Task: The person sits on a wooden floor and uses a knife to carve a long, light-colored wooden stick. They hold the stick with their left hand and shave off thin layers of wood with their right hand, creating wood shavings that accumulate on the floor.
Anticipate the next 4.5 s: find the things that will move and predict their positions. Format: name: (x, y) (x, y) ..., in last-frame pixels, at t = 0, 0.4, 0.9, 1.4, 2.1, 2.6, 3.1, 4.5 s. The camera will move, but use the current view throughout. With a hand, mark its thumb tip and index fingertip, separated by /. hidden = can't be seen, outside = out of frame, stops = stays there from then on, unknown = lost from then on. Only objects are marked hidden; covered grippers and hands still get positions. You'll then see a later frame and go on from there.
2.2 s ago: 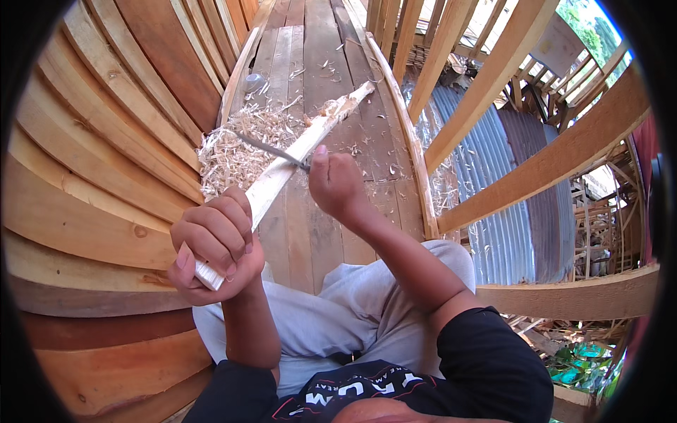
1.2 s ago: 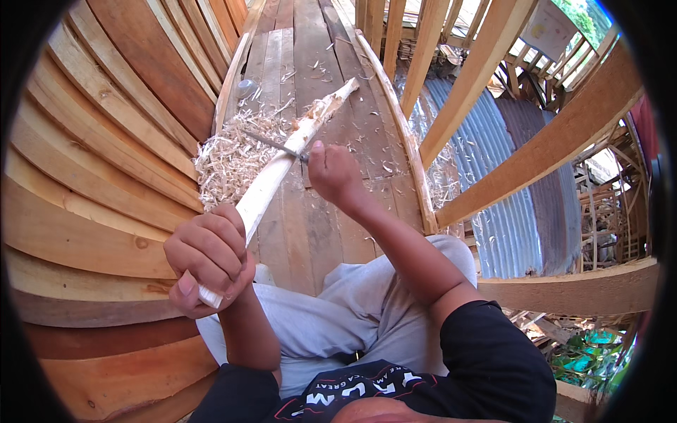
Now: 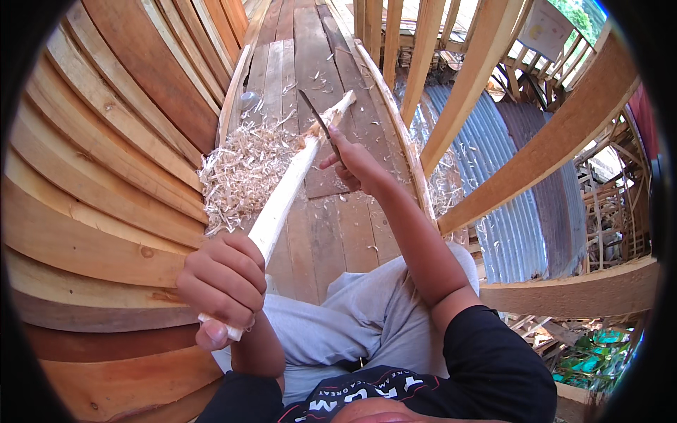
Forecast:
long light-colored wooden stick: (290, 184) (323, 185) (313, 179) (300, 178) (292, 188) (301, 172) (337, 173) (171, 90)
knife with dark handle: (322, 126) (330, 115) (323, 130) (319, 115) (287, 158) (368, 100) (355, 131) (278, 181)
left hand: (222, 329)/(250, 318) (313, 332)/(313, 315) (275, 316)/(282, 303) (255, 310)/(262, 298) (250, 308)/(259, 298) (254, 310)/(262, 299) (339, 302)/(336, 290) (194, 204)/(163, 160)
right hand: (334, 125)/(336, 166) (328, 131)/(347, 158) (339, 126)/(337, 164) (337, 124)/(334, 146) (303, 163)/(342, 183) (346, 125)/(372, 147) (328, 142)/(337, 149) (300, 191)/(298, 175)

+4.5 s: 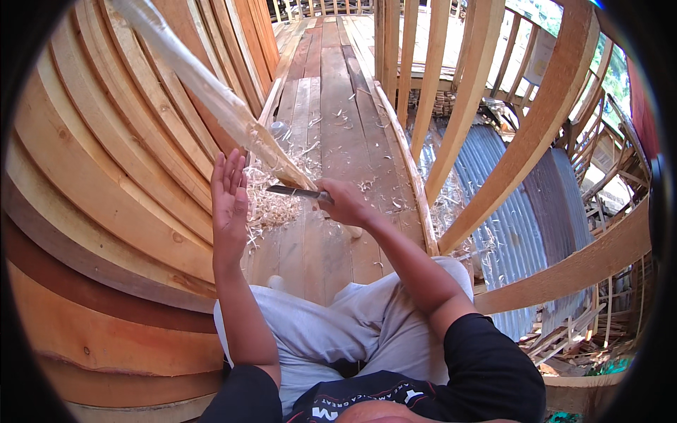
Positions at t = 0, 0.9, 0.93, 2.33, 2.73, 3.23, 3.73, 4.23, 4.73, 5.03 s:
long light-colored wooden stick: (224, 106) (280, 207) (278, 206) (212, 203) (205, 202) (198, 208) (202, 206) (198, 212) (193, 217) (192, 217)
knife with dark handle: (303, 192) (367, 157) (363, 158) (382, 195) stops
left hand: (242, 187)/(219, 154) (226, 237)/(226, 242) (237, 237)/(234, 241) (127, 269)/(138, 274) (127, 272)/(138, 276) (124, 275)/(134, 277) (120, 274)/(132, 277) (121, 274)/(130, 276) (124, 272)/(133, 276) (128, 275)/(137, 279)
right hand: (320, 203)/(319, 189) (359, 180)/(373, 181) (356, 179)/(369, 183) (361, 183)/(358, 179) (367, 185)/(378, 174) (332, 210)/(357, 198) (319, 232)/(329, 208) (318, 227)/(331, 204) (325, 234)/(348, 219) (307, 234)/(328, 218)

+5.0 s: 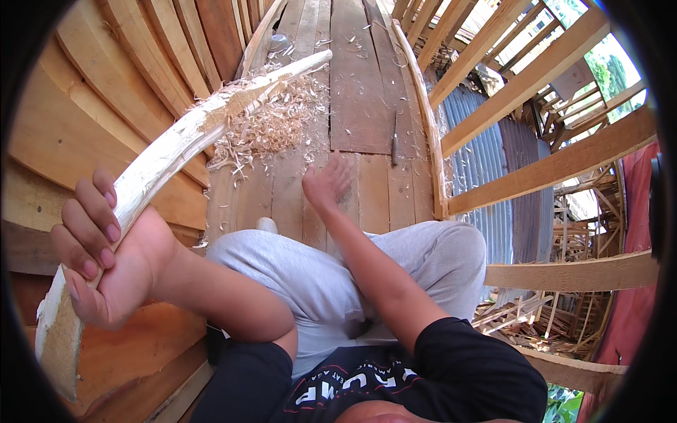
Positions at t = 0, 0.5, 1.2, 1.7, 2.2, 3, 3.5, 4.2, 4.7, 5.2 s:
long light-colored wooden stick: (186, 137) (185, 134) (197, 124) (193, 127) (275, 125) (371, 155) (352, 159) (407, 162) (403, 163) (367, 145)
knife with dark handle: (395, 141) (395, 141) (395, 141) (395, 141) (395, 141) (395, 141) (404, 127) (408, 116) (418, 117) (418, 117)
left hand: (73, 274)/(89, 269) (71, 260)/(86, 263) (82, 240)/(94, 244) (97, 221)/(111, 224) (142, 247)/(156, 234) (273, 250)/(240, 240) (234, 236)/(213, 230) (270, 236)/(253, 225) (279, 231)/(259, 222) (177, 338)/(142, 190)
right hand: (305, 168)/(332, 152) (295, 160)/(316, 143) (333, 128)/(350, 129) (339, 134)/(348, 132) (394, 168)/(410, 176) (392, 154)/(393, 152) (405, 140)/(400, 148) (397, 133)/(397, 152) (401, 121)/(397, 145) (398, 121)/(393, 139)

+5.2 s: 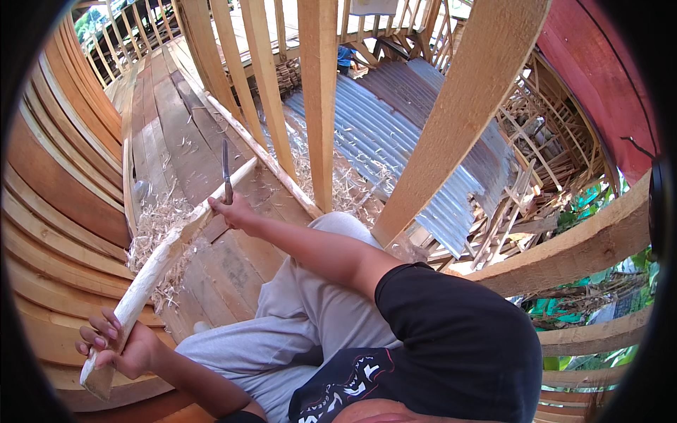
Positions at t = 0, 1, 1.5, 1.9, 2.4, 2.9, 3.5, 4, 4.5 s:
long light-colored wooden stick: (165, 254) (149, 257) (158, 262) (153, 252) (150, 250) (153, 251) (157, 248) stops
knife with dark handle: (226, 176) (196, 194) (229, 181) (218, 179) (202, 199) (194, 209) (187, 217) (193, 209) (191, 203)
left hand: (99, 367)/(87, 339) (115, 315)/(126, 322) (122, 290)/(132, 294) (133, 296)/(143, 303) (131, 297)/(139, 303) (123, 290)/(134, 303) (126, 288)/(135, 300) (122, 286)/(132, 301) (123, 288)/(129, 301)
right hand: (209, 198)/(222, 208) (212, 203)/(216, 201) (221, 186)/(225, 184) (221, 195)/(227, 194) (211, 205)/(225, 223) (209, 203)/(221, 217) (209, 204)/(221, 216) (213, 194)/(225, 206) (211, 191)/(224, 203)

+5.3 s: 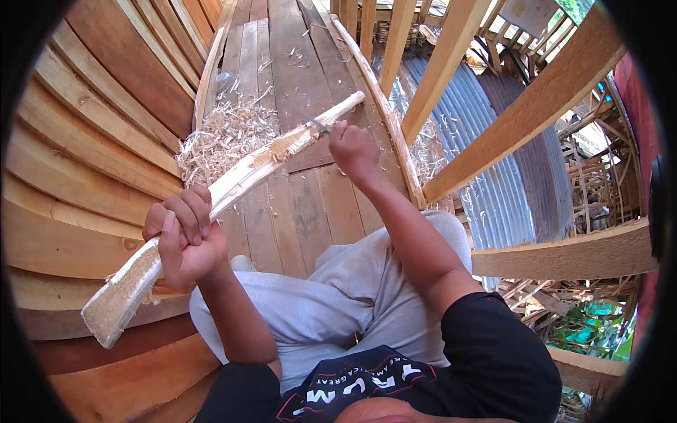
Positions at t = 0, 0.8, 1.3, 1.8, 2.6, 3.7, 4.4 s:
long light-colored wooden stick: (241, 178) (232, 183) (227, 187) (260, 177) (255, 182) (241, 194) (206, 190)
knife with dark handle: (319, 126) (308, 128) (302, 130) (299, 127) (316, 131) (317, 129) (348, 103)
left hand: (169, 220)/(174, 242) (159, 226)/(165, 248) (151, 225)/(159, 245) (165, 233)/(168, 247) (171, 235)/(174, 248) (152, 258)/(162, 271) (124, 280)/(136, 284)
right hand: (334, 125)/(338, 146) (340, 114)/(344, 141) (323, 135)/(319, 157) (309, 133)/(325, 166) (318, 129)/(336, 159) (331, 131)/(354, 158) (368, 110)/(378, 145)

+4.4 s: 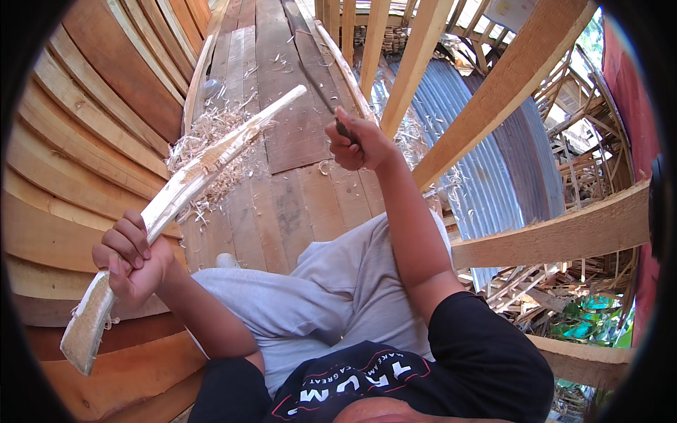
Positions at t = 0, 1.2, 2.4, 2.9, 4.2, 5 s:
long light-colored wooden stick: (190, 181) (198, 187) (206, 189) (217, 180) (231, 159) (236, 165)
knife with dark handle: (326, 102) (433, 101) (325, 121) (263, 146) (252, 130) (241, 146)
left hand: (112, 260)/(124, 267) (125, 254)/(130, 263) (137, 262)/(143, 269) (146, 227)/(155, 246) (199, 214)/(201, 202) (176, 199)/(197, 224)
right hand: (345, 107)/(356, 140) (420, 108)/(435, 105) (320, 127)/(325, 117) (296, 145)/(302, 173) (280, 130)/(285, 162) (278, 143)/(285, 167)

